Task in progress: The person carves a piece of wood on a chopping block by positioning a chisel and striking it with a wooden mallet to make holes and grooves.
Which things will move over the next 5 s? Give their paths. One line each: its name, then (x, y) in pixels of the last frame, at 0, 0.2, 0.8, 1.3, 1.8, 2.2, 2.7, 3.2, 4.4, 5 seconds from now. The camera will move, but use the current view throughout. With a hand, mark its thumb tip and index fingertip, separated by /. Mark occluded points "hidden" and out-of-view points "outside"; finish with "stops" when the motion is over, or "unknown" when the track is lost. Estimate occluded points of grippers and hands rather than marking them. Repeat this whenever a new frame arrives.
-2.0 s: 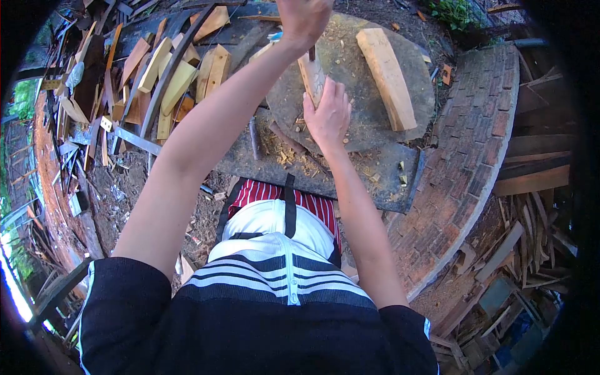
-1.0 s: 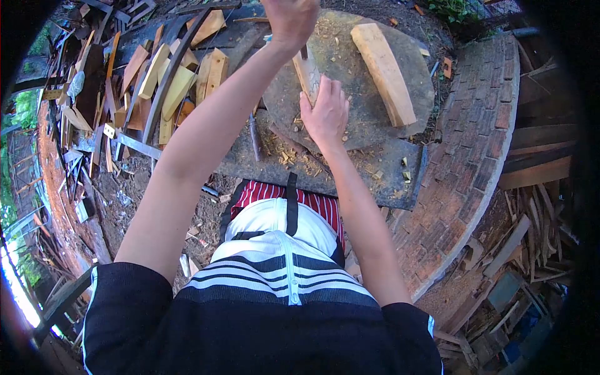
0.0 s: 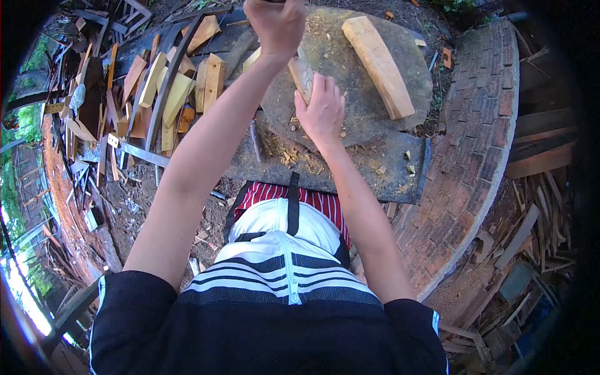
wooden-handled chisel: (282, 21) (282, 21) (282, 18) (287, 10) (300, 16) (299, 14) (295, 7) (288, 13) (217, 31) (264, 18)
long thick wooden mallet block: (380, 66) (380, 66) (380, 66) (380, 66) (380, 66) (379, 63) outside outside (374, 72) (374, 72)
small wooden piece with a hole: (302, 74) (302, 74) (303, 75) (305, 76) (303, 81) (297, 86) (297, 86) (297, 86) (299, 60) (300, 58)
left hand: outside outside outside outside outside outside outside outside outside/(200, 11) outside
right hand: (298, 93)/(315, 75) (297, 94)/(314, 75) (297, 94)/(314, 75) (297, 96)/(315, 75) (297, 97)/(314, 74) (371, 83)/(398, 62) (350, 9)/outside (365, 30)/outside (313, 46)/(299, 28) (287, 100)/(309, 76)

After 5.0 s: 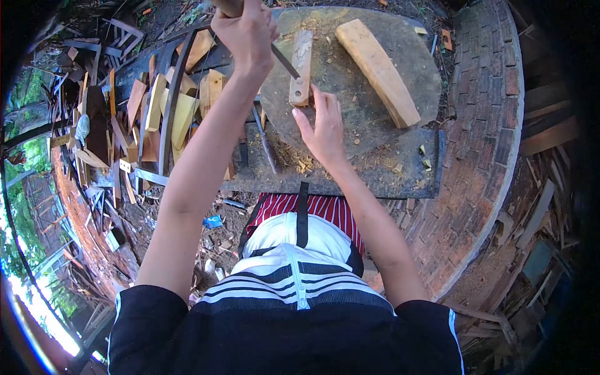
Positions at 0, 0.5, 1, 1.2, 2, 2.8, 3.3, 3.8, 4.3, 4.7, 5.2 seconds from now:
wooden-handled chisel: (258, 34) (262, 35) (258, 38) (258, 40) (268, 40) (271, 41) (265, 36) (266, 31) (239, 44) (266, 24) (279, 20)
long thick wooden mallet block: (380, 72) (380, 72) (380, 72) (380, 72) (379, 66) (377, 58) (375, 52) (366, 69) stops
small wooden piece with a hole: (301, 67) (301, 67) (301, 67) (301, 67) (301, 67) (301, 67) (301, 67) (304, 67) (289, 64) stops
left hand: outside/(251, 8) outside/(258, 6) outside/(250, 10) outside/(255, 13) (289, 13)/(279, 24) (301, 18)/(284, 21) (288, 5)/(285, 21) (287, 7)/(281, 20) (229, 3)/(235, 21) outside/(277, 2) outside
right hand: (295, 113)/(314, 85) (297, 114)/(313, 85) (299, 115)/(312, 85) (300, 116)/(313, 86) (377, 89)/(403, 65) unknown

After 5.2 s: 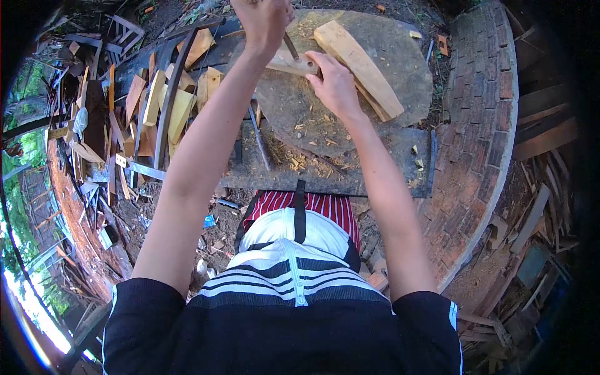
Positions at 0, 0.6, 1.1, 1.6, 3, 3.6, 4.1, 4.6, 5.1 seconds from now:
wooden-handled chisel: (277, 17) (280, 17) (275, 19) (267, 20) (275, 19) (261, 14) (282, 14) (288, 19) (293, 15)
left hand: outside outside outside outside outside outside (315, 14)/outside (252, 253)/(267, 252) (307, 265)/(320, 269)
right hand: (309, 74)/(308, 54) (309, 75)/(308, 53) (308, 76)/(309, 54) (309, 76)/(309, 53) (309, 76)/(309, 53) (318, 38)/(316, 13) outside outside outside

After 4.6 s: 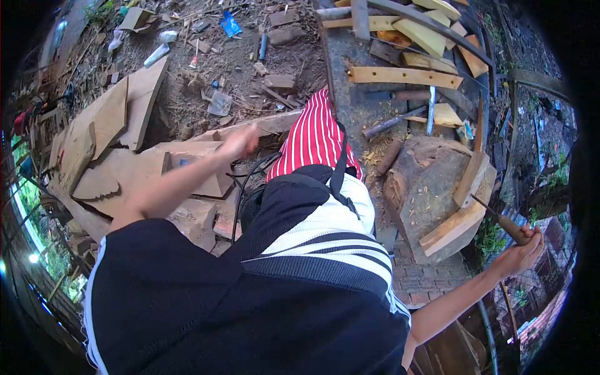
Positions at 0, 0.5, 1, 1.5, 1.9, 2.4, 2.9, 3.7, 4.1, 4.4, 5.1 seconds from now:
left hand: (255, 126)/(257, 139) (262, 191)/(265, 207) (261, 161)/(260, 186) (268, 145)/(263, 179) (274, 150)/(264, 169) (459, 141)/(470, 123) (518, 246)/(519, 241) (539, 237)/(531, 236) (529, 246)/(522, 238) (525, 251)/(520, 244) (527, 239)/(523, 233)
right hand: (536, 236)/(536, 226) (537, 235)/(537, 227) (538, 238)/(538, 229) (535, 244)/(535, 235) (534, 243)/(533, 234) (529, 246)/(531, 236) (509, 268)/(515, 260) (460, 195)/(473, 198) stops

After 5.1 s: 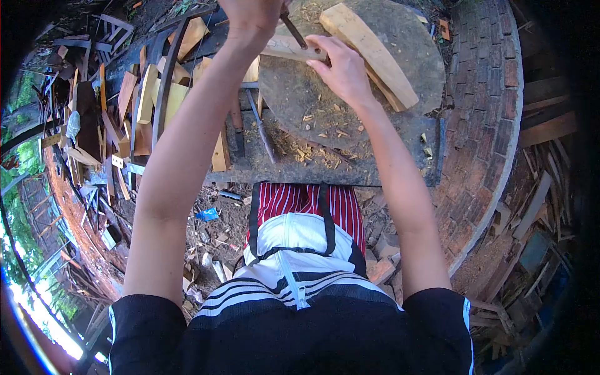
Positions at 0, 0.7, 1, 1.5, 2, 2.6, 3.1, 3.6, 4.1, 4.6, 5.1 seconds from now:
wooden-handled chisel: (278, 11) outside outside outside outside outside (235, 16) (200, 48) (230, 33) (246, 20) (247, 23)
long thick wooden mallet block: (372, 54) (364, 46) (376, 38) hidden outside (381, 57) stops
small wooden piece with a hole: (292, 49) (276, 47) (276, 47) (276, 47) (276, 47) (276, 47) (280, 47) (295, 51) stops
left hand: outside outside outside outside outside outside outside (155, 23)/(160, 38) outside/(194, 9) outside outside
right hand: (309, 62)/(309, 40) (362, 61)/(385, 31) (374, 59)/(387, 47) unknown

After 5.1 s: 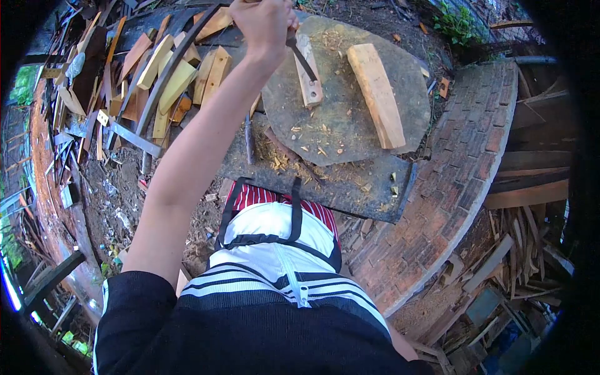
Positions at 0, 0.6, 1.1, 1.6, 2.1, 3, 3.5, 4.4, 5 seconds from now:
wooden-handled chisel: (281, 30) (294, 33) (305, 28) (305, 25) (306, 26) (324, 20) (331, 29) (303, 7) (322, 31)
long thick wooden mallet block: (377, 95) (377, 95) (377, 95) (377, 95) (377, 95) (520, 62) outside (387, 99) (387, 99)
small wooden piece with a hole: (307, 71) (307, 71) (313, 67) (314, 65) (315, 68) (311, 72) (311, 72) (310, 65) (306, 97)
left hand: outside outside outside outside outside (357, 11)/(344, 17) (369, 15)/(362, 18) outside (373, 19)/(359, 28)
right hand: (326, 291)/(325, 290) (319, 128)/(337, 106) (306, 96)/(323, 87) stops

